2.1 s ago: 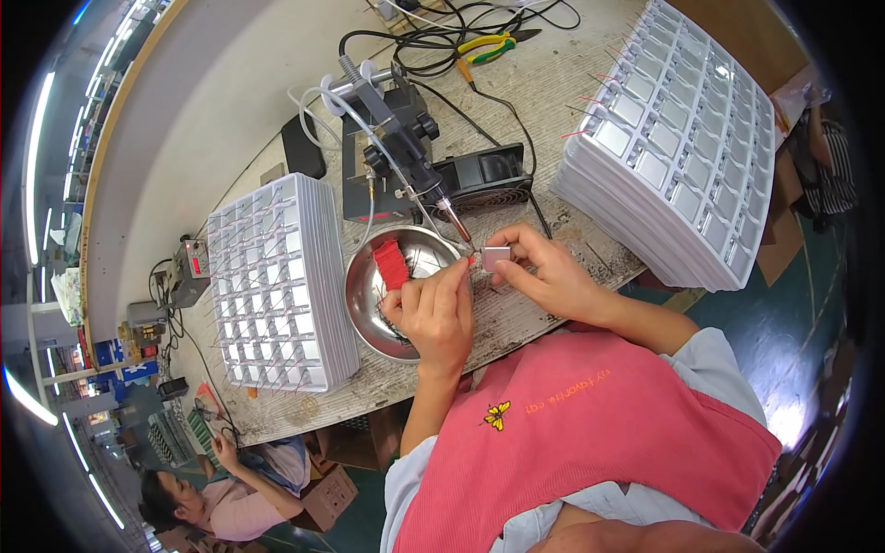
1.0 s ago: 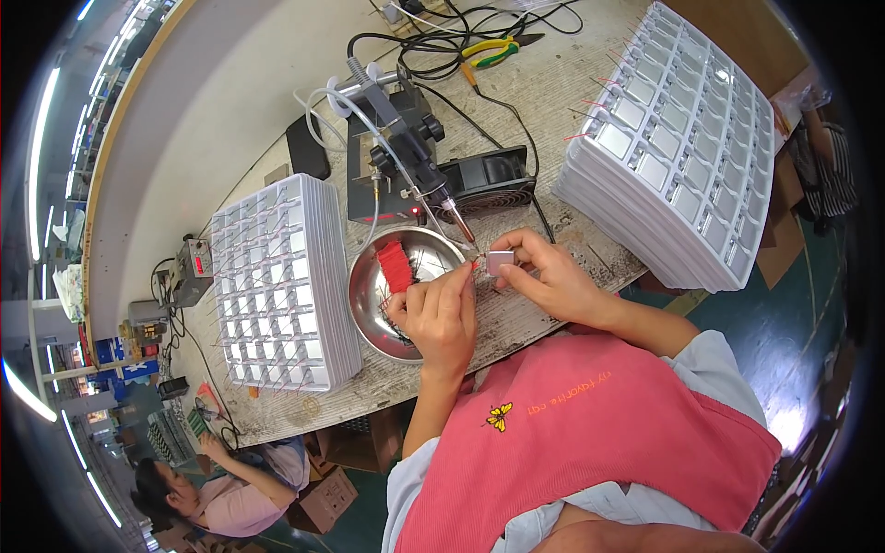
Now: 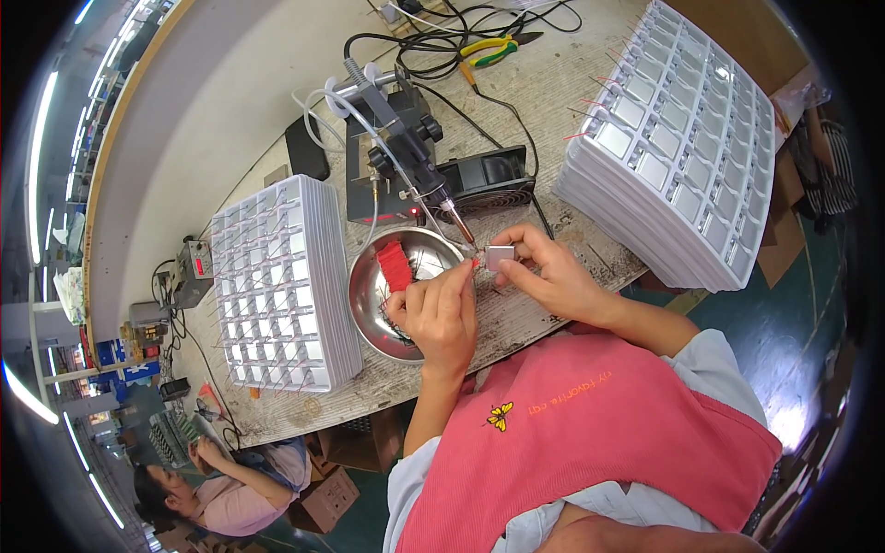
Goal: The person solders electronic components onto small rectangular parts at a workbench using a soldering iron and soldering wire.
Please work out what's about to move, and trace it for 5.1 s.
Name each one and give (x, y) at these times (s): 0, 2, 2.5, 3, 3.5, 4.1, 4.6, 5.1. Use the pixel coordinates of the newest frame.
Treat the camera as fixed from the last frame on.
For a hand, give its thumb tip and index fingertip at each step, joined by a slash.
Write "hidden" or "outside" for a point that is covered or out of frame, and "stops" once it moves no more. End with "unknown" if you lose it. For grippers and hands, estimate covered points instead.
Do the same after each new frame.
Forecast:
small silver rectangular battery cell: (499, 257) hidden (499, 263) (522, 268) (721, 92) (693, 45) hidden hidden
small silver rectangular battery cell: hidden hidden hidden hidden hidden hidden (693, 59) (714, 59)
small bunch of short red wires: hidden (475, 266) (470, 266) (451, 272) (439, 269) (441, 268) (439, 273) (449, 271)

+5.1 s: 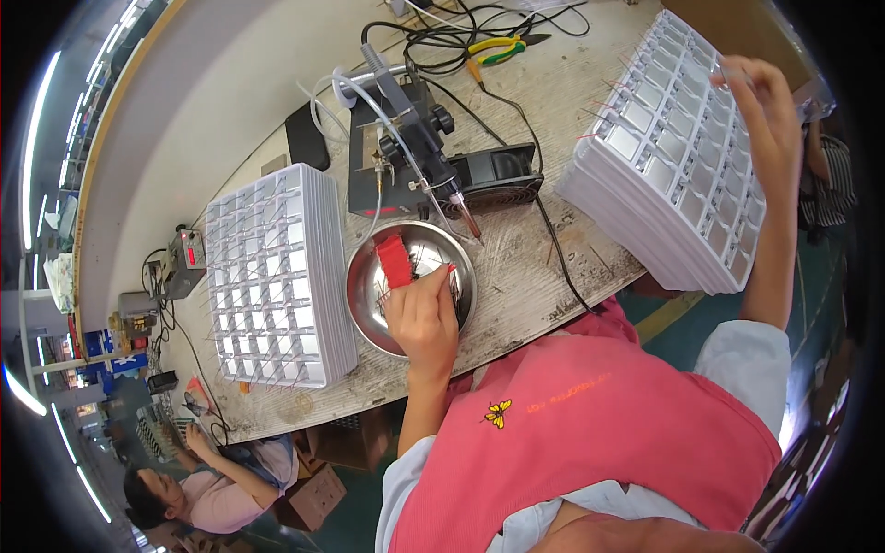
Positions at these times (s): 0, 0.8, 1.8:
small silver rectangular battery cell: (720, 73) (521, 248) (505, 241)
small bunch of short red wires: (451, 268) (479, 268) (480, 259)
left hand: (444, 281)/(444, 270) (470, 279)/(470, 266) (472, 272)/(472, 258)
right hand: (728, 88)/(731, 74) (514, 258)/(510, 233) (496, 249)/(499, 224)

